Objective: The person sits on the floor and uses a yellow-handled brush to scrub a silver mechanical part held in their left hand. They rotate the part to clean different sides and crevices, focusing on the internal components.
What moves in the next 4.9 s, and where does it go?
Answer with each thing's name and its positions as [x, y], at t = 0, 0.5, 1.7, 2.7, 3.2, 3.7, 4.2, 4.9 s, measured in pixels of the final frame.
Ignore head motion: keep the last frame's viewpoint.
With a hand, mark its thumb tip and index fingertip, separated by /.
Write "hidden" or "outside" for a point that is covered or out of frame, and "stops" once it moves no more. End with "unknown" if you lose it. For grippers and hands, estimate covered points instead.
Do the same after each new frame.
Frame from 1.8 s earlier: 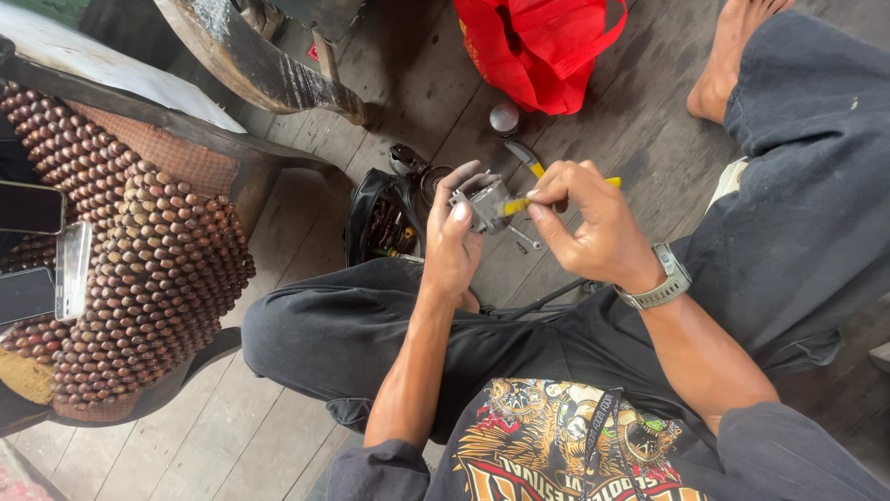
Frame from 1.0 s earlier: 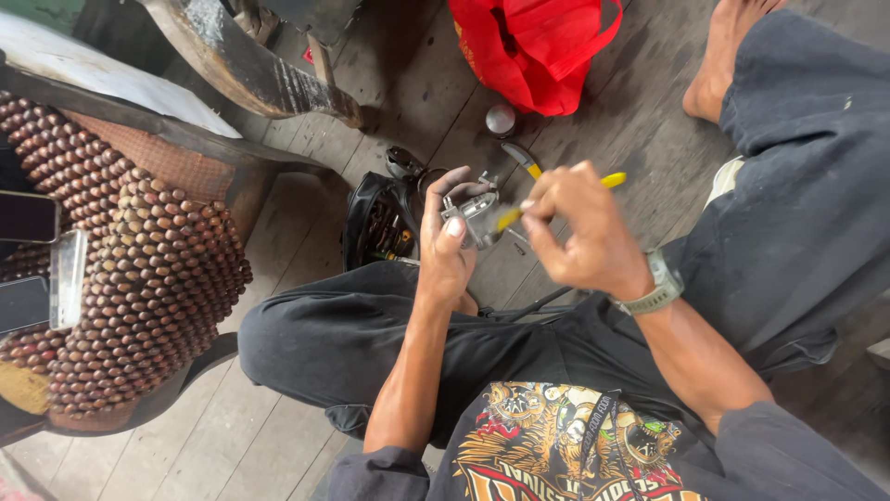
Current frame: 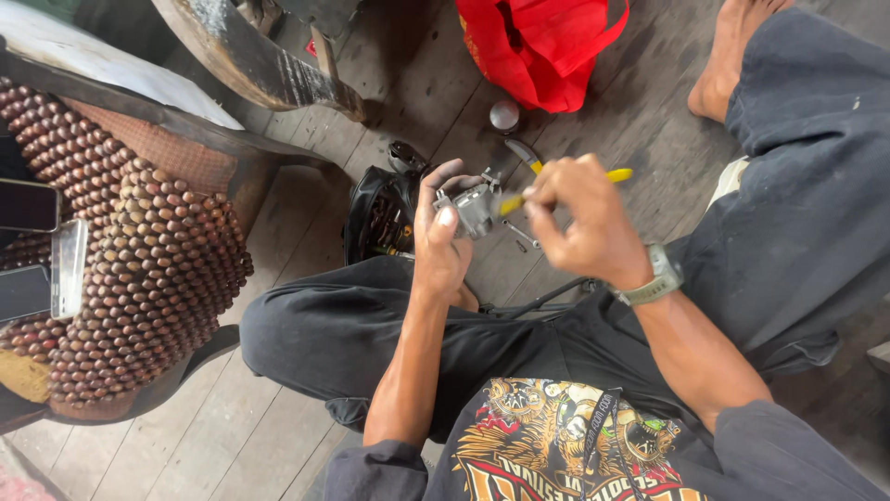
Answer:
silver metal mechanical part: [474, 207] [459, 197] [451, 190] [456, 191] [457, 193] [462, 187] stops
yellow-handled brush: [565, 191] [544, 234] [562, 209] [537, 252] [540, 248] [538, 235] [534, 243] [539, 236]
left hand: [450, 212]/[456, 161] [437, 201]/[431, 155] [433, 196]/[417, 158] [450, 204]/[419, 155] [457, 206]/[421, 157] [469, 198]/[428, 157] [463, 197]/[423, 157] [467, 190]/[427, 155]
right hand: [528, 201]/[534, 209] [523, 213]/[522, 213] [542, 188]/[546, 189] [505, 226]/[507, 228] [508, 226]/[514, 225] [510, 214]/[519, 228] [502, 223]/[508, 231] [513, 212]/[519, 214]

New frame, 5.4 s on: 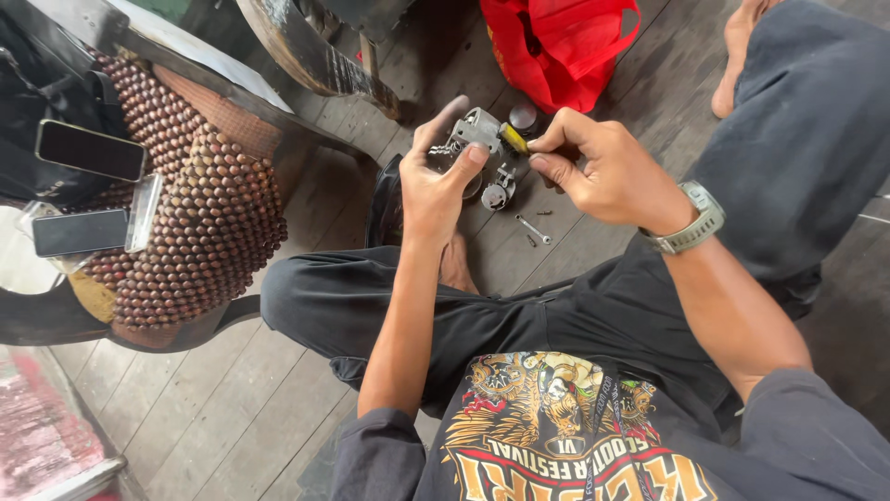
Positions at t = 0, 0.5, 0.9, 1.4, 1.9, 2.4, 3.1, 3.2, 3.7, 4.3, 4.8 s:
silver metal mechanical part: [473, 136] [484, 131] [486, 143] [500, 143] [507, 152] [507, 157] [508, 154] [506, 157] [501, 165] [508, 167] [517, 171]
yellow-handled brush: [559, 170] [563, 147] [581, 134] [613, 129] [607, 154] [617, 148] [625, 149] [624, 155] [661, 98] [623, 117] [630, 114]
left hand: [487, 147]/[459, 96] [496, 140]/[468, 102] [492, 151]/[477, 108] [509, 150]/[499, 111] [511, 158]/[509, 119] [511, 165]/[509, 125] [508, 159]/[509, 127] [507, 165]/[509, 129] [493, 175]/[505, 137] [468, 150]/[517, 133] [477, 144]/[539, 139]
right hand: [535, 160]/[542, 160] [541, 140]/[549, 132] [543, 139]/[547, 131] [557, 137]/[571, 131] [564, 154]/[565, 142] [566, 159]/[571, 146] [572, 158]/[581, 147] [567, 162]/[574, 157] [607, 91]/[626, 84] [576, 136]/[578, 126] [578, 147]/[588, 142]

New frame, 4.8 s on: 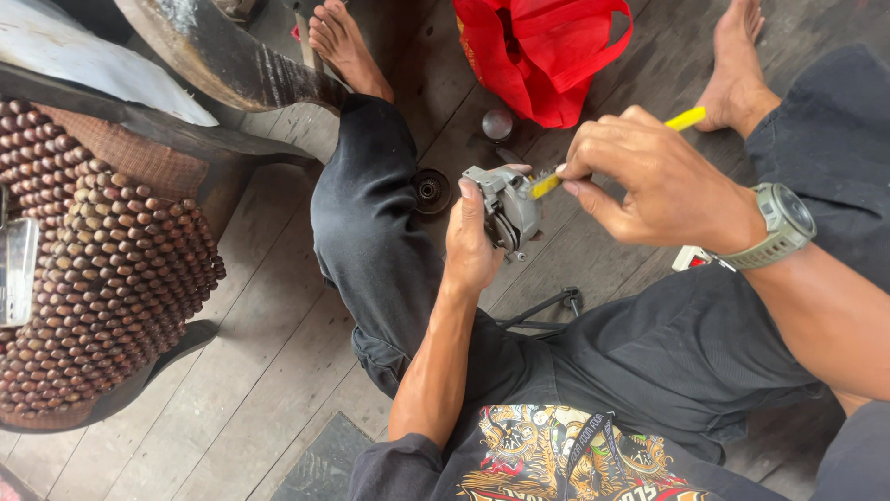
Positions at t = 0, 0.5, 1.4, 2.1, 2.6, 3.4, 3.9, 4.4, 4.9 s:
yellow-handled brush: [617, 153] [591, 179] [606, 164] [611, 159] [595, 179] [608, 166] [598, 179] [614, 163] [592, 188]
right hand: [566, 185]/[576, 180] [542, 214]/[566, 218] [553, 197]/[569, 208] [554, 188]/[576, 194] [542, 211]/[561, 220] [553, 197]/[572, 206] [547, 211]/[562, 218] [557, 195]/[574, 204] [552, 224]/[552, 228]

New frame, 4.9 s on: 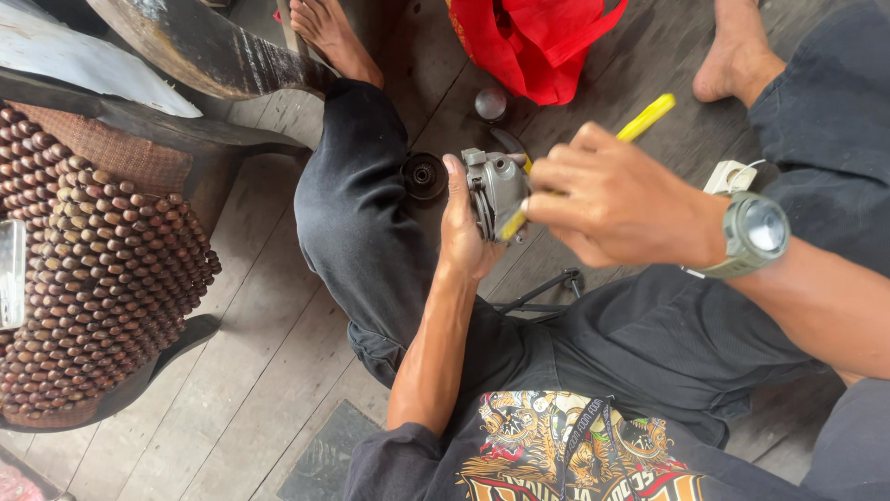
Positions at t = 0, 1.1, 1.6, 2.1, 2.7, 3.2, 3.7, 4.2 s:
yellow-handled brush: [587, 167] [590, 187] [614, 159] [596, 181] [608, 144] [598, 160] [620, 135] [587, 178]
left hand: [445, 159]/[521, 158] [452, 161]/[527, 168] [453, 160]/[528, 172] [470, 174]/[528, 168] [479, 164]/[507, 137] [486, 166]/[518, 149] [483, 170]/[516, 149] [491, 167]/[526, 149]
right hand: [546, 207]/[545, 210] [534, 222]/[551, 224] [546, 178]/[573, 190] [541, 220]/[556, 222] [547, 188]/[572, 189] [550, 205]/[559, 204] [556, 177]/[580, 179] [540, 220]/[556, 224]

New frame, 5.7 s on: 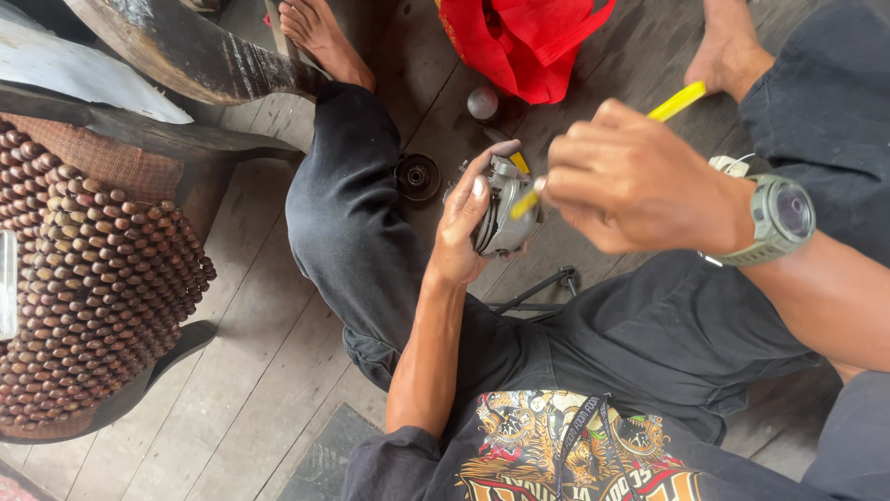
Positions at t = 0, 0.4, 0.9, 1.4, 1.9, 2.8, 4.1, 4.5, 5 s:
silver metal mechanical part: [505, 207] [511, 210] [506, 198] [505, 193] [508, 191] [505, 189] [507, 177] stops
yellow-handled brush: [608, 150] [631, 127] [603, 126] [584, 142] [590, 136] [595, 124] [594, 132] [597, 125] [596, 124]
left hand: [485, 181]/[517, 145] [492, 186]/[522, 142] [492, 191]/[511, 148] [503, 195]/[504, 148] [517, 200]/[508, 149] [513, 195]/[501, 147] [527, 188]/[499, 147] stops
right hand: [547, 189]/[572, 195] [562, 163]/[583, 171] [551, 163]/[568, 161] [539, 177]/[561, 178] [546, 170]/[565, 173] [550, 156]/[567, 156] [540, 158]/[555, 161] [541, 152]/[561, 154] [545, 152]/[560, 152]

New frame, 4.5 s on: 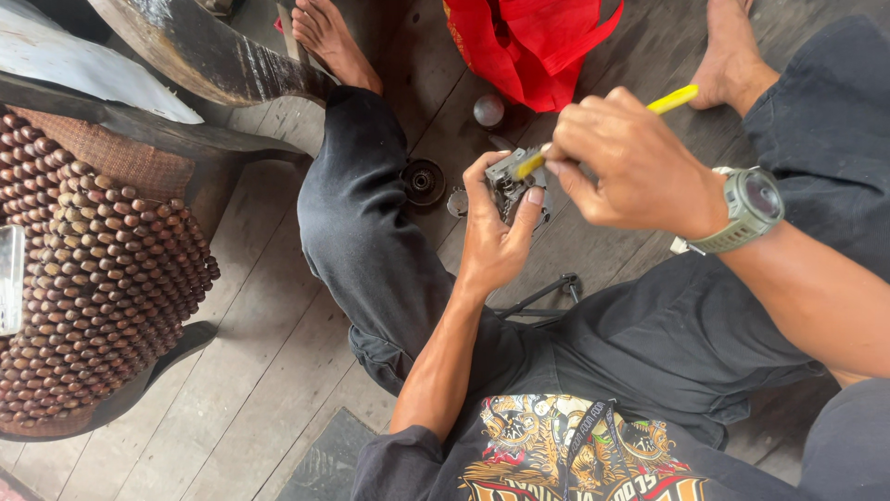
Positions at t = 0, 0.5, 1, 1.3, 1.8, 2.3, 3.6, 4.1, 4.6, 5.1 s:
yellow-handled brush: [606, 132] [605, 132] [597, 138] [596, 138] [603, 131] [592, 144] [596, 140] [610, 127] [595, 142] [623, 113]
right hand: [551, 158]/[570, 161] [554, 159]/[569, 159] [548, 165]/[560, 163] [547, 169]/[559, 167] [556, 156]/[566, 156] [544, 171]/[557, 171] [545, 167]/[555, 167] [556, 150]/[568, 152] [545, 165]/[559, 167] [568, 136]/[578, 137]

